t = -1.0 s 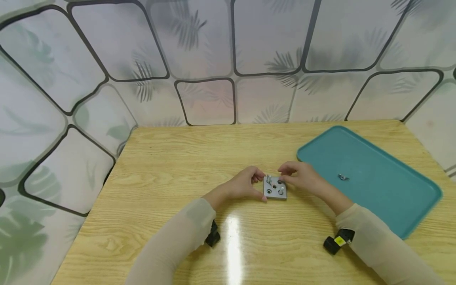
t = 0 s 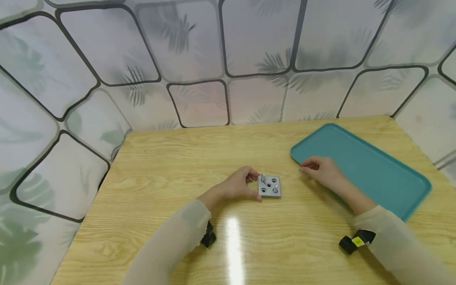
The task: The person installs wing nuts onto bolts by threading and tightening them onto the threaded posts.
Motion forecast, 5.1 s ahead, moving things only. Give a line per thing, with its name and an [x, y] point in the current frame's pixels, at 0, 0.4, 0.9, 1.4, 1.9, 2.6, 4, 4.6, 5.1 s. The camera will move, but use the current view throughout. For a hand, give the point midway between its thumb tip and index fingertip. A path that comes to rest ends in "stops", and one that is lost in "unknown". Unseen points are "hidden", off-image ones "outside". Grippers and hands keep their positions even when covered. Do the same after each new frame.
silver metal wing nut: [335, 174] [335, 174] [335, 174] [335, 174] [335, 173] [320, 169] [279, 186] stops
right hand: [299, 168] [316, 164] [338, 168] [336, 176] [335, 174] [322, 172] [283, 184] [277, 183] [276, 184]

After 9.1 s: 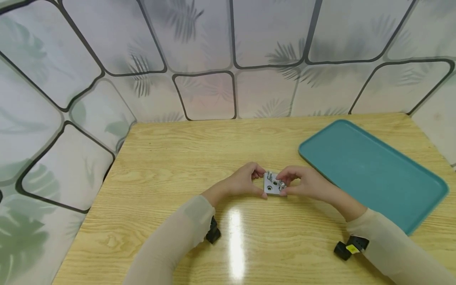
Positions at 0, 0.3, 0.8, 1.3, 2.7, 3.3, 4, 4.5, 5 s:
right hand: [278, 186] [278, 186] [281, 184] [279, 185] [288, 183] [283, 184] [289, 184] [284, 183] [288, 184]

